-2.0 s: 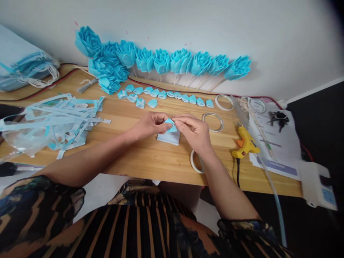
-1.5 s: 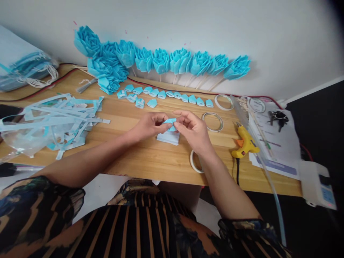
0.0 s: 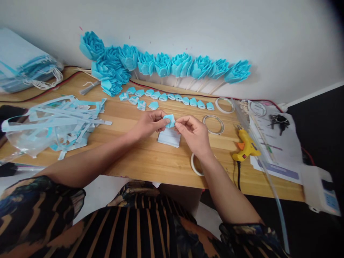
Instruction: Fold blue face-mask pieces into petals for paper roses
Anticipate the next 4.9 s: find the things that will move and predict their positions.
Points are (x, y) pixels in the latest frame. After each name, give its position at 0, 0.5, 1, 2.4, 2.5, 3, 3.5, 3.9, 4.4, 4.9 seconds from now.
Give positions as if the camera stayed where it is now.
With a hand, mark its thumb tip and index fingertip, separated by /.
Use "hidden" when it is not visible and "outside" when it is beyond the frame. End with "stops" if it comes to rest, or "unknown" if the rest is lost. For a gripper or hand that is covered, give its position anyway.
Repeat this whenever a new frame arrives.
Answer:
left hand: (174, 121)/(166, 123) (174, 123)/(166, 125) (176, 125)/(169, 126) (175, 128)/(169, 130) (174, 122)/(168, 129) (174, 119)/(167, 129) (177, 126)/(170, 127) (175, 127)/(170, 127) (171, 123)/(166, 124) (167, 118)/(162, 119)
right hand: (176, 124)/(176, 125) (174, 126)/(176, 126) (175, 125)/(177, 125) (176, 125)/(175, 117) (176, 125)/(175, 116) (179, 122)/(179, 114) (176, 124)/(176, 115) (176, 124)/(175, 115) (202, 110)/(201, 99) (206, 145)/(202, 141)

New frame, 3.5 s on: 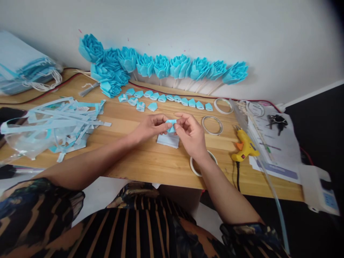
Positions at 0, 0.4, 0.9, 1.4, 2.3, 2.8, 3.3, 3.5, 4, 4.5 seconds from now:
folded blue mask petal: (171, 125) (171, 126) (169, 122) (166, 118) (168, 121) (173, 137) (173, 140) (173, 140) (173, 138) (171, 134)
left hand: (176, 126)/(169, 128) (174, 128)/(168, 128) (170, 124)/(164, 124) (166, 119)/(161, 120) (168, 121)/(164, 122) (175, 138)/(170, 139) (175, 140)/(170, 142) (174, 139)/(170, 142) (174, 138)/(170, 141) (174, 135)/(169, 135)
right hand: (175, 125)/(174, 115) (174, 125)/(174, 116) (200, 111)/(200, 100) (205, 145)/(201, 142) (199, 138)/(197, 139) (197, 141)/(191, 137) (182, 138)/(174, 136) (180, 138)/(174, 137) (179, 140)/(172, 139) (181, 142)/(173, 134)

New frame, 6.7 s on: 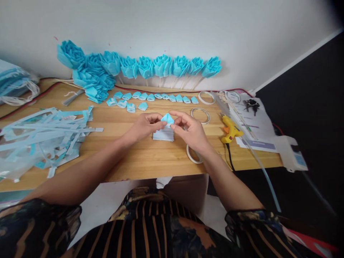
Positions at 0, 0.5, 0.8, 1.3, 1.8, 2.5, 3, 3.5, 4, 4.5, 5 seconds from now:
left hand: (168, 124)/(162, 126) (166, 121)/(160, 125) (167, 122)/(160, 126) (166, 121)/(160, 125) (167, 121)/(160, 128) (169, 125)/(163, 133) (169, 124)/(162, 133) (167, 123)/(162, 132) (167, 118)/(161, 127) (166, 117)/(161, 124) (165, 119)/(158, 124)
right hand: (173, 125)/(169, 113) (194, 129)/(189, 127) (190, 123)/(186, 123) (185, 123)/(182, 124) (185, 124)/(182, 125) (181, 118)/(176, 118) (177, 121)/(171, 121) (175, 124)/(169, 122) (180, 114)/(175, 104) (167, 119)/(163, 106) (170, 109)/(166, 102)

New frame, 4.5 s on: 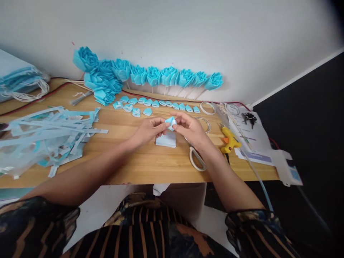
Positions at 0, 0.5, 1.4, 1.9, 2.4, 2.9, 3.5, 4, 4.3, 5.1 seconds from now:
folded blue mask petal: (171, 123) (169, 122) (173, 128) (169, 117) (169, 119) (170, 123) (172, 124) (174, 128) (169, 117) (155, 99)
left hand: (171, 125)/(166, 130) (170, 126)/(163, 130) (172, 131)/(166, 134) (169, 121)/(164, 124) (168, 120)/(163, 125) (171, 128)/(162, 131) (170, 127)/(166, 129) (171, 131)/(167, 132) (167, 121)/(162, 124) (152, 104)/(149, 108)
right hand: (172, 126)/(169, 114) (176, 117)/(171, 110) (175, 119)/(173, 112) (171, 123)/(169, 112) (170, 124)/(167, 114) (170, 124)/(169, 114) (176, 118)/(174, 111) (175, 118)/(173, 112) (174, 120)/(172, 111) (181, 115)/(178, 107)

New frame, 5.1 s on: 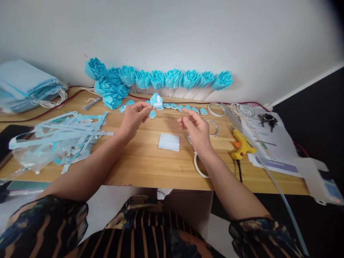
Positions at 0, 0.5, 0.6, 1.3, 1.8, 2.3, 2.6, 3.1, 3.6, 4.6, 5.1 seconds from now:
folded blue mask petal: (156, 102) (165, 123) (166, 121) (163, 116) (160, 114) stops
blue and white mask piece: hidden hidden hidden hidden hidden (172, 135) (172, 131) (173, 132) (182, 120) (186, 120) (185, 120)
blue and white mask piece: hidden hidden hidden hidden hidden hidden hidden hidden (168, 135) (183, 144) (183, 144)
left hand: (154, 107)/(151, 111) (159, 119)/(161, 118) (165, 127)/(169, 127) (157, 120)/(164, 117) (164, 128)/(171, 125) (170, 124)/(171, 129) (170, 127)/(166, 131) (173, 128)/(163, 134) (175, 132)/(166, 136) (142, 112)/(145, 111) (148, 117)/(156, 117)
right hand: (184, 118)/(181, 110) (188, 114)/(185, 109) (187, 114)/(184, 109) (172, 134)/(171, 136) (167, 147)/(166, 147) (173, 128)/(174, 133) (179, 120)/(173, 125) (174, 125)/(175, 131) (187, 115)/(185, 121) (192, 113)/(188, 116) (192, 113)/(188, 115)

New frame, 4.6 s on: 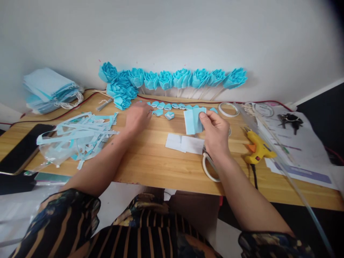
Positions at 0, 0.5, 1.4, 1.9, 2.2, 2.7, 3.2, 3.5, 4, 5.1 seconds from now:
blue and white mask piece: (194, 120) (194, 121) (191, 122) (175, 122) (174, 121) (172, 122) (174, 123) stops
left hand: (150, 112)/(153, 112) (156, 117)/(164, 117) (181, 125)/(183, 134) (173, 121)/(177, 122) (172, 119)/(177, 119) (178, 124)/(176, 123) (180, 127)/(178, 123) (180, 123)/(180, 120) (178, 129)/(179, 115) (179, 128)/(180, 115)
right hand: (201, 113)/(197, 117) (201, 113)/(196, 115) (199, 114)/(195, 119) (188, 125)/(180, 121) (191, 123)/(186, 115) (185, 125)/(182, 125) (183, 125)/(185, 124) (184, 125)/(185, 118) (184, 123)/(182, 116) (182, 126)/(181, 112)

